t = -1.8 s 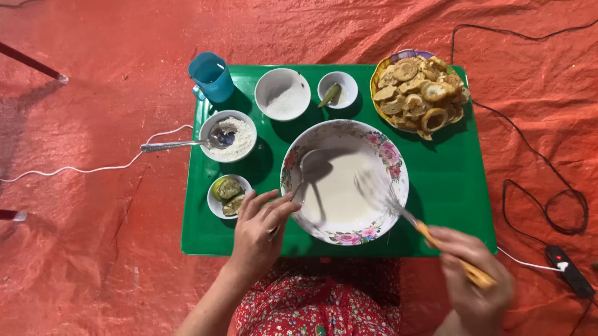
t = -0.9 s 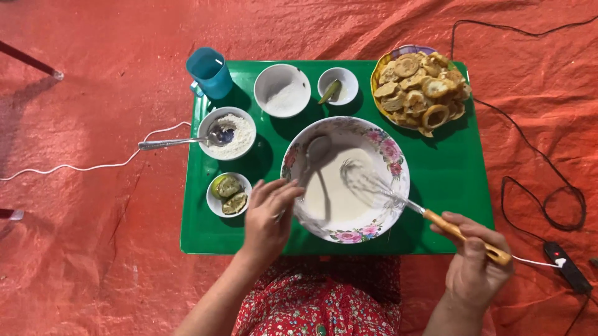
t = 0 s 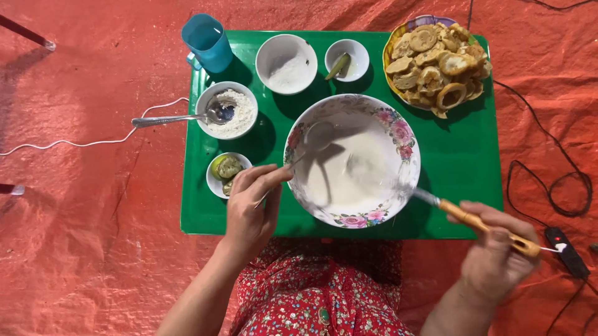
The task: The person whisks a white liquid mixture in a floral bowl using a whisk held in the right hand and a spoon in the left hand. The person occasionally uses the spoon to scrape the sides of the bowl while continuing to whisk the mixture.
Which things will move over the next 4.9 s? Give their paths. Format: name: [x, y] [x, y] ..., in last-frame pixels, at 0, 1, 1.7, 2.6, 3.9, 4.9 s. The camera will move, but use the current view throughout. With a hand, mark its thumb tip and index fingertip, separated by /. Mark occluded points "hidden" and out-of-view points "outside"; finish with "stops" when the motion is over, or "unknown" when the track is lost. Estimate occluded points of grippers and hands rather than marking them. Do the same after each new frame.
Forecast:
wire whisk with orange handle: [432, 199] [416, 201] [425, 195] [444, 208] [430, 205] [415, 184]
long metal ladle-like spoon: [292, 165] [281, 167] [306, 170] [300, 159] [309, 169] [287, 172]
left hand: [279, 182]/[290, 173] [262, 189]/[272, 186] [295, 201]/[310, 197] [291, 177]/[298, 171] [296, 191]/[310, 186] [265, 190]/[276, 184]
right hand: [500, 229]/[488, 219] [480, 209]/[474, 207] [487, 221]/[475, 214] [521, 242]/[509, 234] [463, 250]/[454, 238] [473, 214]/[462, 206]

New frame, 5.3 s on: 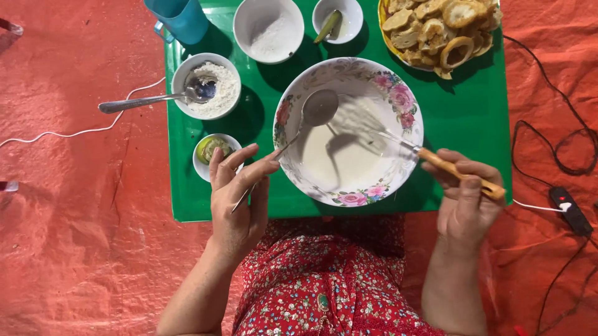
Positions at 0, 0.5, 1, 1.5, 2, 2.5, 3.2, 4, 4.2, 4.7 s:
wire whisk with orange handle: [414, 148] [458, 170] [473, 171] [412, 162] [429, 165] [441, 159] [443, 171] [436, 166] [440, 177] [438, 170]
long metal ladle-like spoon: [285, 147] [302, 147] [322, 158] [302, 157] [301, 154] [295, 152] [305, 153] [293, 168] [301, 170] [288, 162]
left hand: [263, 174]/[273, 169] [296, 167]/[304, 161] [290, 173]/[299, 164] [276, 192]/[294, 190] [272, 197]/[290, 194] [272, 186]/[290, 184] [292, 176]/[302, 172] [272, 192]/[285, 184] [273, 192]/[286, 183] [267, 187]/[275, 175]
right hand: [472, 177]/[461, 168] [545, 210]/[528, 198] [568, 226]/[555, 212] [471, 192]/[459, 180] [504, 186]/[490, 179] [517, 181]/[504, 174] [505, 215]/[507, 202] [491, 201]/[487, 195] [499, 208]/[490, 205] [488, 215]/[481, 201]

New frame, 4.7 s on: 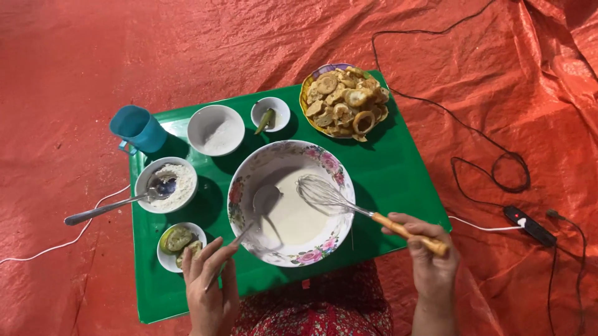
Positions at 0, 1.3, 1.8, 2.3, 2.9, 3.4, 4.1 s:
wire whisk with orange handle: [367, 213] [380, 203] [372, 191] [351, 193] [363, 211] [370, 190] [381, 196]
long metal ladle-like spoon: [245, 233] [264, 223] [224, 238] [223, 229] stops
left hand: [229, 260]/[234, 247] [248, 243]/[251, 232] [208, 260]/[214, 251] [207, 259]/[213, 256] stops
right hand: [413, 241]/[407, 230] [425, 216]/[430, 211] [416, 196]/[420, 191] [391, 201]/[393, 193] [405, 198]/[407, 192] [414, 180]/[412, 179] [423, 179]/[419, 178]

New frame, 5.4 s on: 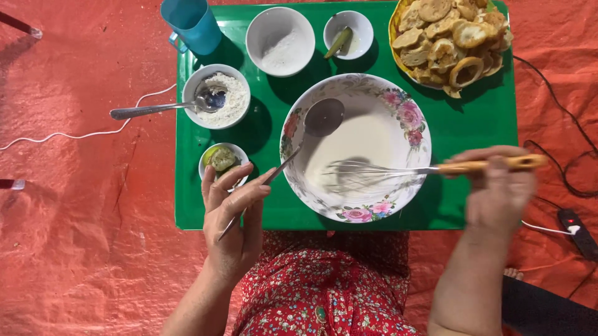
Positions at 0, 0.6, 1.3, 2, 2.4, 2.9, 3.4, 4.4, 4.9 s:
wire whisk with orange handle: [431, 170] [449, 149] [445, 149] [481, 183] [487, 185] [463, 193] [432, 215] [468, 193] [445, 178]
long metal ladle-like spoon: [283, 165] [296, 168] [296, 170] [301, 158] [330, 179] [287, 166] [295, 172] [313, 150] [296, 182]
left hand: [256, 194]/[266, 195] [269, 196]/[277, 196] [269, 198]/[277, 198] [294, 177]/[298, 171] [311, 194]/[322, 184] [267, 189]/[276, 184] [285, 194]/[295, 190] [307, 169]/[312, 165] [276, 196]/[288, 189]
right hand: [491, 156]/[490, 154] [516, 159]/[511, 153] [512, 158]/[506, 153] [569, 214]/[558, 204] [579, 229]/[572, 216] [544, 209]/[529, 201] [493, 236]/[492, 228] [531, 240]/[534, 230] [503, 216]/[505, 208]

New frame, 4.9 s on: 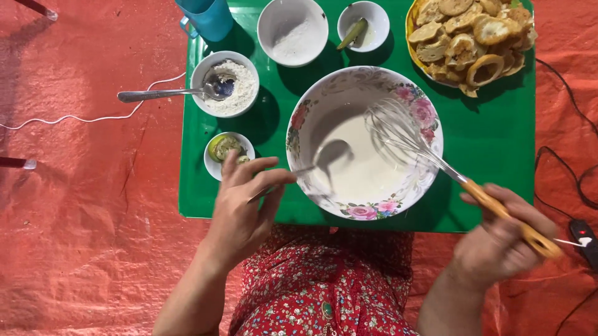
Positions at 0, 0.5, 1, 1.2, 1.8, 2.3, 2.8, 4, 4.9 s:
wire whisk with orange handle: [456, 176] [455, 172] [460, 189] [466, 199] [439, 199] [473, 195] [478, 216] [442, 199] [471, 200]
long metal ladle-like spoon: [301, 172] [332, 150] [306, 161] [302, 172] [311, 144] [322, 176] [324, 142] [290, 161] [321, 148]
left hand: [280, 185]/[292, 178] [326, 170]/[335, 173] [297, 173]/[305, 173] [287, 182]/[299, 178] [305, 159]/[311, 155] [300, 188]/[312, 180] [317, 160]/[323, 152] [269, 180]/[282, 172] [314, 171]/[317, 164]
right hand: [515, 218]/[518, 211] [498, 219]/[504, 208] [519, 226]/[520, 217] [534, 237]/[532, 223] [493, 239]/[492, 232] [537, 251]/[536, 235] [546, 267]/[552, 257] [504, 234]/[505, 226] [540, 248]/[543, 236]

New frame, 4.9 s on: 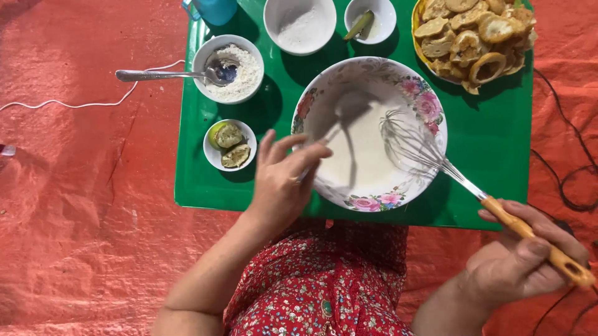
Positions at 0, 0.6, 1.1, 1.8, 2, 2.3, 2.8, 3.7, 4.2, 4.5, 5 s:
wire whisk with orange handle: [477, 192] [445, 211] [454, 176] [443, 209] [438, 170] [461, 192] [498, 206] [430, 164] [420, 205] stops
long metal ladle-like spoon: [329, 136] [300, 163] [291, 164] [293, 156] [300, 155] [305, 146] [345, 166] [307, 177] [307, 173] [299, 163] [299, 163]
left hand: [321, 160]/[325, 152] [284, 180]/[294, 177] [272, 184]/[283, 179] [275, 182]/[285, 179] [277, 188]/[289, 184] [294, 172]/[302, 167] [323, 174]/[331, 165] [278, 223]/[299, 216] [280, 212]/[298, 204] [272, 198]/[288, 195] [272, 194]/[287, 192]
right hand: [544, 238]/[546, 227] [521, 239]/[519, 224] [521, 208]/[524, 201] [515, 229]/[513, 217] [491, 200]/[491, 189] [533, 232]/[530, 222] [576, 266]/[573, 252] [471, 200]/[472, 189] [480, 231]/[478, 225] [481, 229]/[480, 222] [470, 240]/[473, 234]

